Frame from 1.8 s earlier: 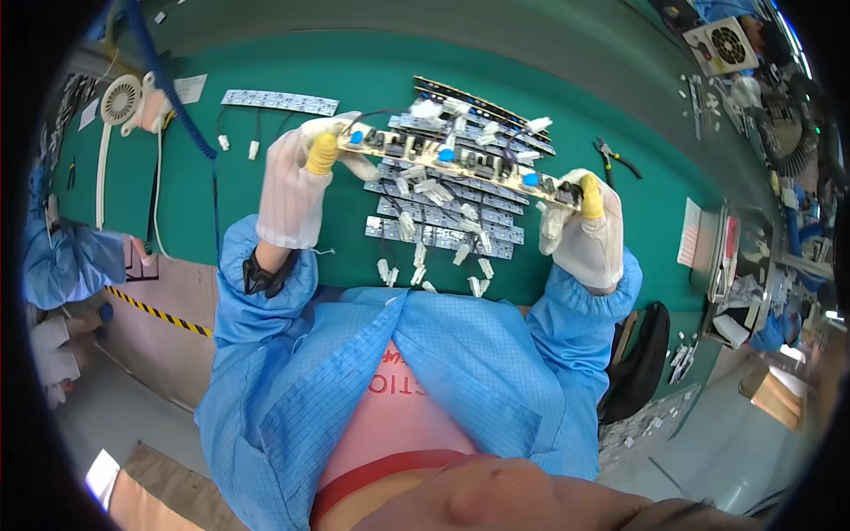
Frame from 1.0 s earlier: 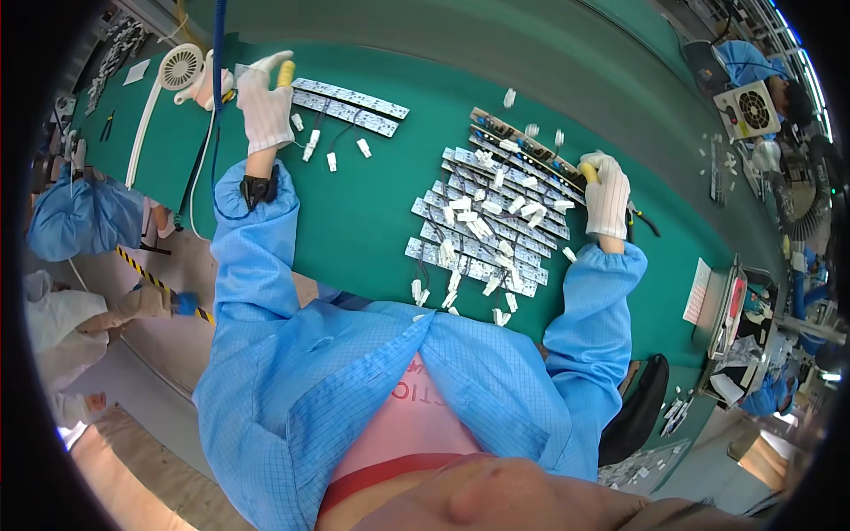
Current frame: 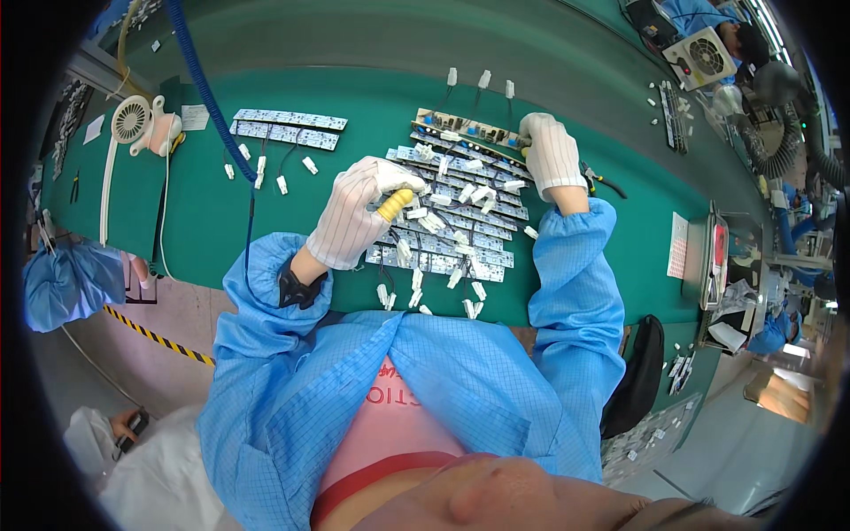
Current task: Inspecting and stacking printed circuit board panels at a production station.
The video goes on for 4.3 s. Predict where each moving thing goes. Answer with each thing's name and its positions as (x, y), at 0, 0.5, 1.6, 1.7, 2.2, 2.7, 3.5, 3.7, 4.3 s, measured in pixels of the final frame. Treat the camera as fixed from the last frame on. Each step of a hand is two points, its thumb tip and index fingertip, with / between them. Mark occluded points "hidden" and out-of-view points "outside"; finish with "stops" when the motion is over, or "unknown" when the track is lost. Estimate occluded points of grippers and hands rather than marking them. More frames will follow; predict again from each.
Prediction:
long white LED circuit board panel with wire connectors: (473, 130) (446, 187) (477, 220) (472, 222) (457, 223) (453, 228) (449, 255) (447, 253) (464, 225)
cutting pliers with black and yellow handles: (598, 181) (598, 181) (598, 181) (598, 181) (598, 181) (598, 181) (486, 256) (483, 256) (596, 180)
left hand: (403, 201)/(399, 184) (371, 181)/(402, 165) (406, 257)/(402, 196) (402, 255)/(396, 194) (378, 244)/(373, 195) (369, 221)/(367, 187) (416, 262)/(402, 222) (413, 255)/(399, 217) (380, 229)/(383, 188)
right hand: (536, 139)/(526, 127) (534, 212)/(549, 196) (596, 237)/(573, 198) (598, 240)/(573, 200) (584, 248)/(572, 201) (579, 193)/(606, 161) (484, 273)/(501, 235) (484, 269)/(496, 238) (590, 223)/(552, 193)

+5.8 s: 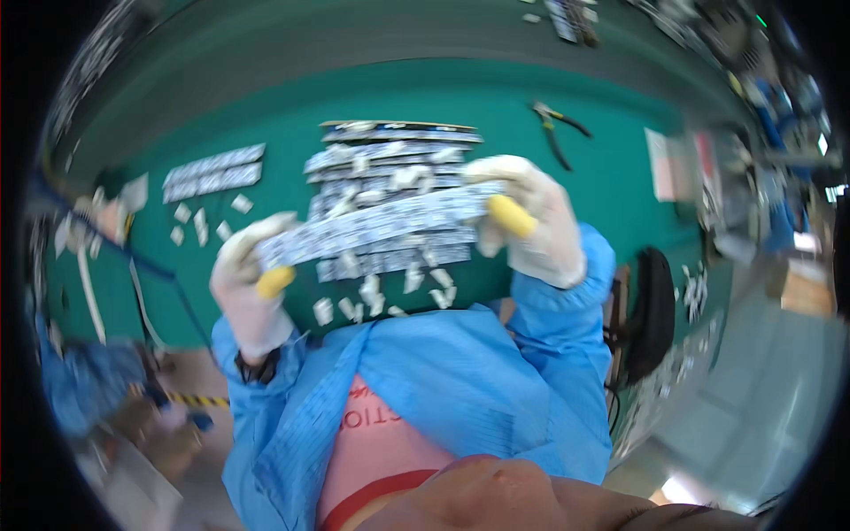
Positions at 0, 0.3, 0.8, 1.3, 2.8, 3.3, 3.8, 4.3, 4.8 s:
long white LED circuit board panel with wire connectors: (382, 222) (380, 223) (370, 229) (359, 231) (357, 209) (335, 222) (364, 200) (347, 197) (333, 209)
left hand: (289, 261)/(272, 220) (320, 265)/(302, 215) (319, 275)/(306, 216) (304, 280)/(292, 220) (259, 235)/(246, 195) (289, 273)/(273, 200) (268, 197)/(262, 168) (245, 219)/(245, 177) (269, 247)/(259, 189)
right hand: (489, 198)/(468, 171) (507, 194)/(492, 166) (518, 192)/(499, 155) (517, 205)/(500, 159) (503, 197)/(466, 158) (495, 176)/(467, 139) (476, 226)/(458, 172) (498, 208)/(467, 152) (496, 178)/(472, 139)

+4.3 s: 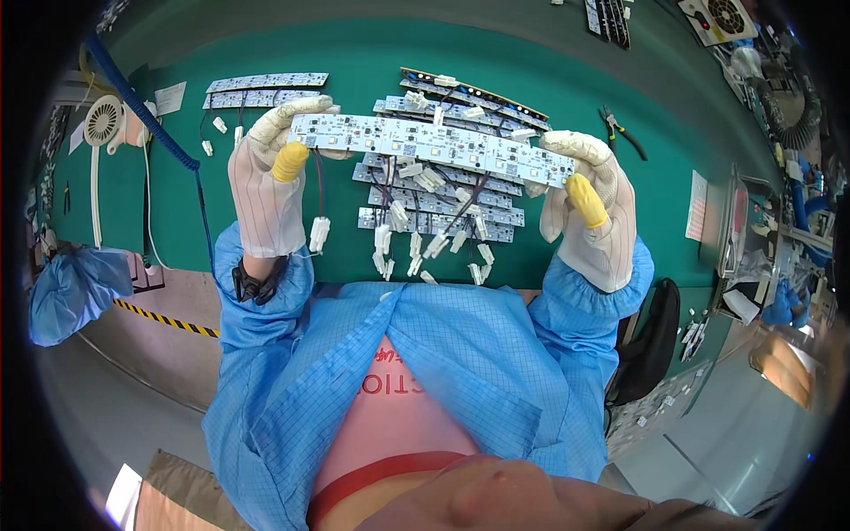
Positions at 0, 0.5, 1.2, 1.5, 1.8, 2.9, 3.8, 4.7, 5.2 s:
long white LED circuit board panel with wire connectors: (432, 143) (428, 149) (431, 144) (457, 137) (437, 141) (281, 68) stops
long white LED circuit board panel with wire connectors: (478, 90) (478, 90) (478, 90) (478, 90) (478, 90) (495, 51) (468, 158) (433, 150) (421, 144)
left hand: (308, 137)/(311, 96) (333, 172)/(333, 109) (310, 144)/(314, 93) (313, 154)/(323, 123) (303, 147)/(316, 108) (224, 66)/(222, 46) (363, 199)/(367, 126) (316, 165)/(310, 108) (310, 126)/(303, 98)
right hand: (588, 199)/(552, 138) (582, 171)/(557, 127) (577, 178)/(543, 132) (597, 176)/(551, 148) (563, 172)/(540, 160) (557, 100)/(553, 91) (595, 160)/(567, 137) (583, 179)/(562, 139) (565, 186)/(549, 140)

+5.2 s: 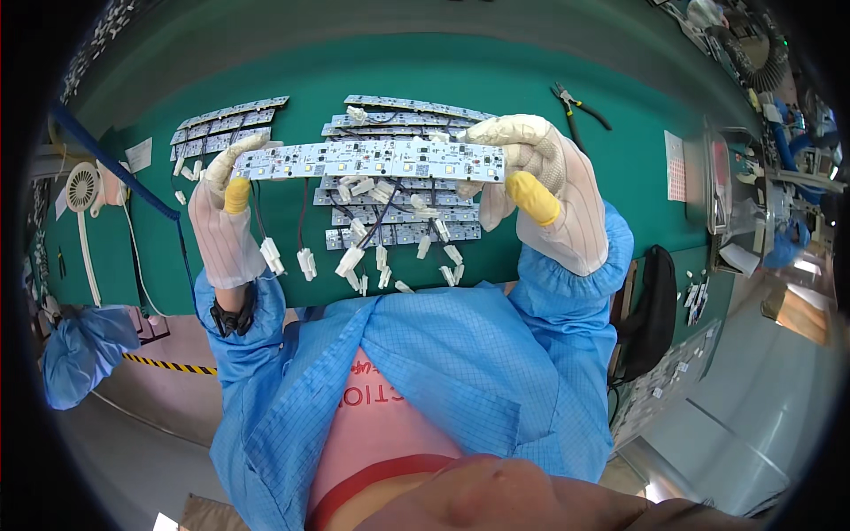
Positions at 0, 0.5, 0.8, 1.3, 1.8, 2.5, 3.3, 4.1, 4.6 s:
long white LED circuit board panel with wire connectors: (368, 159) (359, 161) (364, 163) (363, 154) (364, 155) (377, 155) (243, 88) (264, 85) (255, 91)
bunch of circuit board panels with white connectors: outside outside outside outside outside outside outside outside (392, 71)
left hand: (257, 166)/(251, 138) (266, 204)/(255, 147) (281, 231)/(271, 152) (265, 195)/(265, 137) (262, 161)/(266, 122) (272, 180)/(271, 136) (186, 104)/(193, 89) (193, 99)/(202, 95) (186, 108)/(192, 97)
right hand: (501, 175)/(482, 131) (522, 161)/(498, 112) (515, 136)/(489, 106) (508, 147)/(490, 115) (493, 188)/(466, 134) (515, 145)/(490, 153) (513, 122)/(490, 83) outside (453, 102)/(416, 66)

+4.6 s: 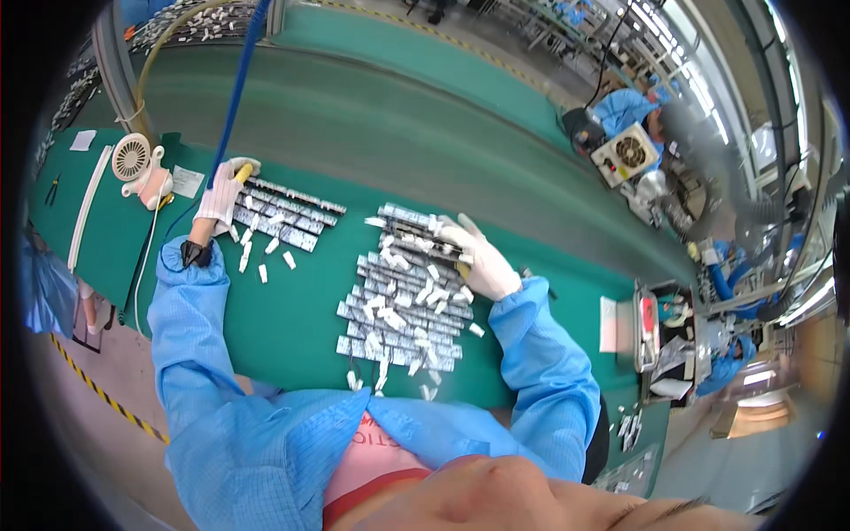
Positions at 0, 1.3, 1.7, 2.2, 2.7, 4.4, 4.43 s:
long white LED circuit board panel with wire connectors: hidden (425, 298) (434, 304) (428, 309) (409, 303) (394, 295) (396, 296)
left hand: (243, 172)/(250, 166) (368, 314)/(371, 259) (378, 325)/(369, 282) (365, 330)/(365, 281) (340, 294)/(336, 257) (320, 268)/(318, 246) (321, 271)/(318, 247)
right hand: (450, 267)/(435, 233) (488, 309)/(481, 291) (521, 301)/(510, 282) (514, 312)/(513, 291) (507, 317)/(501, 291) (489, 316)/(477, 293) (494, 317)/(479, 294)

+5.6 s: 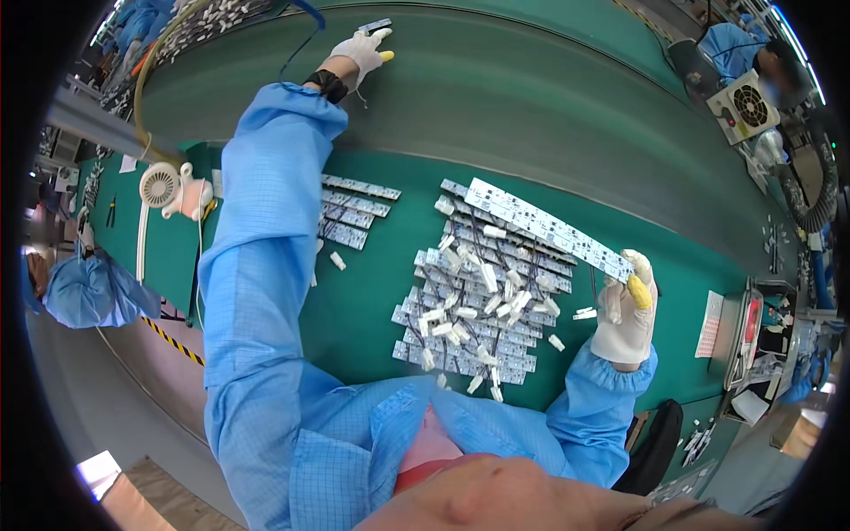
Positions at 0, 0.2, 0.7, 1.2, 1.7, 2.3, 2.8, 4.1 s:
long white LED circuit board panel with wire connectors: (551, 228) (565, 214) (547, 216) stops
small circuit board with blue component: (376, 25) (376, 24) (475, 172) (509, 365) (515, 378) (468, 349) (399, 312) (425, 336)
left hand: (381, 55)/(387, 33) (385, 47)/(385, 41) (443, 124)/(451, 121) (454, 280)/(474, 283) (455, 303)/(478, 280) (432, 324)/(456, 313) (376, 304)/(383, 284) (389, 319)/(402, 309)
right hand: (636, 276)/(625, 249) (637, 261)/(627, 236) (578, 268)/(619, 220) (513, 353)/(541, 316) (522, 360)/(551, 341) (543, 347)/(605, 287) (716, 301)/(724, 298) (717, 298)/(722, 295)

